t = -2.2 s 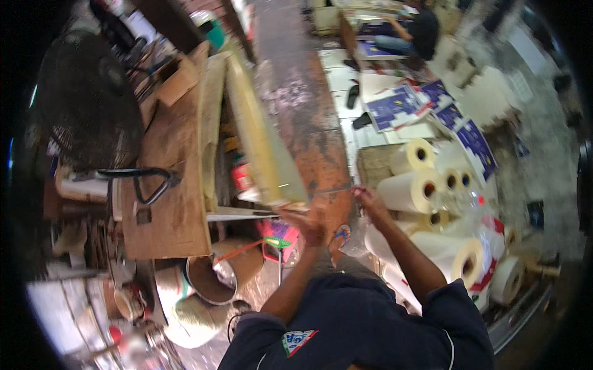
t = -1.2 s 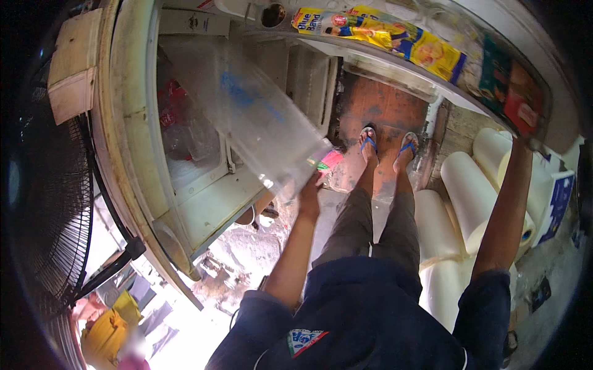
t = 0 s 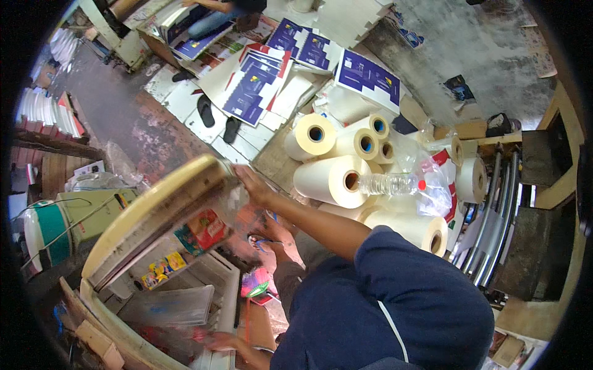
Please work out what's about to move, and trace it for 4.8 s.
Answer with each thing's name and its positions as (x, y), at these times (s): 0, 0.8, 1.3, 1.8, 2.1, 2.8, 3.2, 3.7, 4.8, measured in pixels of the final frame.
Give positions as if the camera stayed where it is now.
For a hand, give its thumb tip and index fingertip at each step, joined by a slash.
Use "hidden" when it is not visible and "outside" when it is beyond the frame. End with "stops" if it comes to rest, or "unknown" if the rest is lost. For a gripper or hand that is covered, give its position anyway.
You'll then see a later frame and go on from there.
yellowed fridge door with stickers: (167, 227) (188, 305) (177, 330) stops
small clear bottle with red label: (190, 335) (299, 302) outside outside hidden outside (389, 308) (310, 266) (344, 283)
red cap of small bottle: hidden (293, 292) outside hidden hidden hidden hidden hidden hidden
large clear bottle with green label: (389, 184) (389, 184) (389, 184) (389, 184) (389, 184) (389, 184) (389, 184) (387, 181) outside
red cap of large bottle: (422, 185) (422, 185) (422, 185) (422, 185) (422, 185) (422, 185) (422, 185) (409, 176) outside
left hand: (207, 333)/(202, 343) (313, 297)/(297, 286) outside unknown
right hand: (239, 169)/(231, 167) (290, 306)/(297, 288) outside unknown

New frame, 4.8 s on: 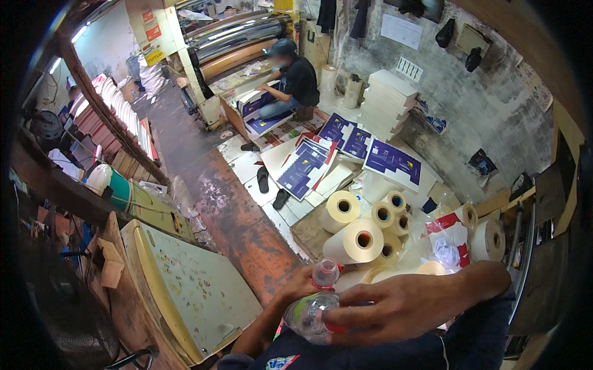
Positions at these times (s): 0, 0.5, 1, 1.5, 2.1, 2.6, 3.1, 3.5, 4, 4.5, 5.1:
small clear bottle with red label: (324, 276) (324, 259) (297, 242) (300, 248) (299, 255) (303, 254) (305, 253) (303, 251) (318, 258) (334, 264) (337, 270)
red cap of small bottle: hidden hidden (289, 230) (287, 237) (285, 241) (288, 242) (291, 241) (292, 238) hidden hidden (349, 257)
large clear bottle with green label: (310, 317) (328, 299) (351, 245) (354, 238) (354, 237) (359, 236) (361, 235) (355, 236) (341, 293) (361, 295) (365, 303)
red cap of large bottle: (335, 324) hidden hidden hidden hidden hidden hidden hidden hidden (371, 264) (420, 296)
left hand: (333, 291)/(337, 269) (330, 275)/(329, 256) (306, 256)/(294, 232) (305, 259)/(291, 239) (305, 265)/(289, 245) (308, 265)/(292, 247) (309, 264)/(295, 247) (312, 262)/(297, 242) (329, 269)/(321, 249) (347, 278)/(344, 255) (350, 283)/(348, 259)
right hand: (365, 335)/(334, 333) (330, 327)/(318, 273) (362, 276)/(347, 232) (374, 256)/(356, 224) (378, 253)/(357, 220) (384, 255)/(364, 215) (385, 253)/(365, 210) (375, 258)/(355, 224) (344, 327)/(323, 273) (380, 334)/(380, 254) (418, 316)/(416, 311)

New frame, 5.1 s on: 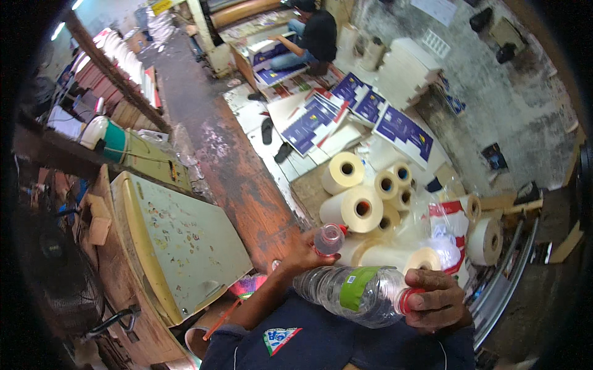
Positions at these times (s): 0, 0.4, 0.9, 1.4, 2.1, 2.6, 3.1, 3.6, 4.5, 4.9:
yellowed fridge door with stickers: (181, 245) (181, 245) (181, 245) (181, 245) (181, 245) (181, 245) (181, 245) (181, 245) (204, 206) (207, 193)
small clear bottle with red label: (327, 241) (340, 245) (297, 223) (302, 242) (298, 258) (246, 297) (226, 319) (221, 330) (208, 275) (207, 273)
red cap of small bottle: (343, 229) (349, 232) (305, 205) (306, 223) (266, 264) (228, 300) (217, 315) (208, 331) (200, 267) (202, 264)
large clear bottle with green label: (350, 291) (369, 293) (407, 218) (399, 215) (407, 210) stops
red cap of large bottle: (411, 301) (430, 303) (432, 218) (415, 209) (416, 203) stops
left hand: (339, 259)/(341, 231) (344, 265)/(351, 234) (315, 231)/(309, 212) (319, 250)/(312, 227) (311, 266)/(301, 247) (261, 302)/(240, 285) (240, 315)/(220, 315) (238, 322)/(219, 320) (220, 276)/(203, 276) (218, 272)/(201, 277)
right hand: (404, 322)/(403, 317) (410, 318)/(430, 284) (423, 214)/(434, 212) (410, 206)/(417, 207) (307, 246)/(286, 236) (240, 304)/(216, 294) (214, 319)/(224, 308) (203, 330)/(195, 319) (229, 227)/(230, 225) (242, 159)/(245, 169)

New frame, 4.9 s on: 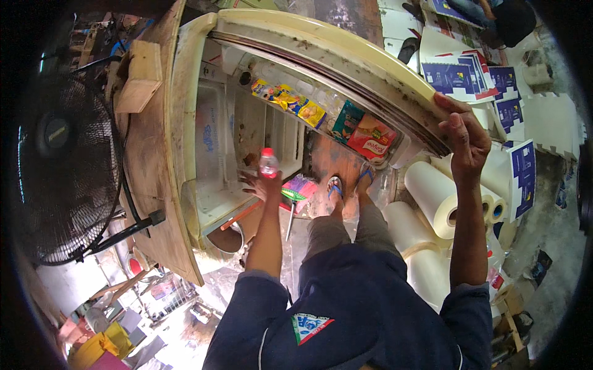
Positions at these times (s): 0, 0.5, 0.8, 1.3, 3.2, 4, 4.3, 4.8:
yellowed fridge door with stickers: (334, 88) (332, 93) (322, 101) (304, 117) hidden hidden (273, 189) hidden
translucent freezer flap: (211, 134) (253, 117) (250, 150) (250, 150) hidden hidden hidden hidden
small clear bottle with red label: (268, 166) (244, 167) hidden hidden hidden hidden hidden hidden
red cap of small bottle: (268, 153) (229, 151) hidden hidden hidden hidden hidden hidden
left hand: (281, 171)/(257, 166) (250, 179)/(246, 180) (202, 159)/(196, 163) (208, 156)/(204, 160) (316, 22)/(312, 26) (395, 29)/(388, 30) (420, 46)/(416, 47) (445, 90)/(449, 86)
right hand: (454, 118)/(444, 129) (444, 143)/(437, 148) (416, 177)/(415, 177) (336, 244)/(333, 231) (422, 142)/(418, 146) (426, 138)/(418, 142) (409, 132)/(401, 132) (360, 183)/(356, 178)

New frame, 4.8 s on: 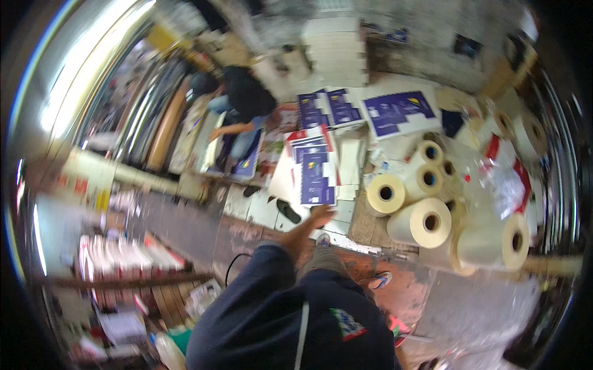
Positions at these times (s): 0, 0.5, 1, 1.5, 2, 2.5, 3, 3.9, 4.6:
left hand: (332, 220)/(329, 214) (378, 273)/(374, 268) (340, 266)/(336, 261) (275, 272)/(277, 273) (232, 252)/(246, 261) (188, 252)/(200, 258) (173, 252)/(177, 257) (142, 230)/(139, 232) (136, 199)/(137, 202)
right hand: (391, 311)/(387, 311) (444, 327)/(441, 326) (401, 293)/(400, 292) (297, 243)/(302, 245) (198, 192)/(203, 192) (116, 155)/(121, 146) (125, 153)/(128, 146) (155, 209)/(158, 211) (142, 189)/(145, 190)

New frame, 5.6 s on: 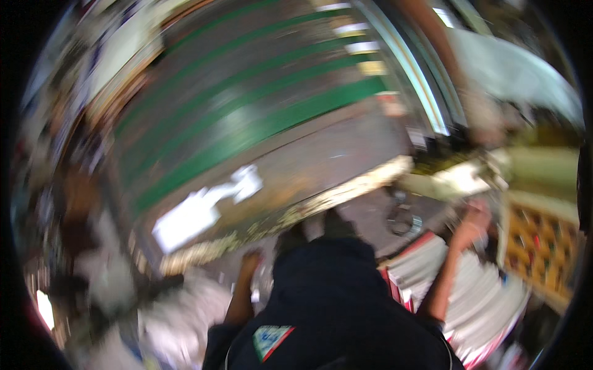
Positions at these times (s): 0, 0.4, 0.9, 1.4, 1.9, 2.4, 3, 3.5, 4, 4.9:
flat white paper sheet: (185, 222) (185, 222) (185, 222) (185, 222) (185, 222) (198, 222) (199, 217) (210, 218) (210, 217) hidden
crumpled torn white paper: (245, 183) (245, 183) (259, 184) (280, 190) (251, 195) (251, 195) (251, 195) (251, 195) (251, 195) hidden
left hand: (259, 257)/(257, 257) (241, 233)/(243, 238) (271, 193)/(259, 185) (234, 217)/(216, 215) (195, 242)/(175, 254) (196, 240)/(177, 249) (193, 237)/(178, 244) (221, 234)/(213, 229) (174, 245)/(168, 246) (171, 277)/(173, 291)
right hand: (471, 210)/(478, 204) (410, 145)/(408, 137) (322, 171)/(322, 164) (285, 187)/(284, 180) (267, 210)/(268, 179) (282, 203)/(282, 191) (276, 209)/(271, 192) (287, 212)/(288, 203) (330, 220)/(331, 214) unknown

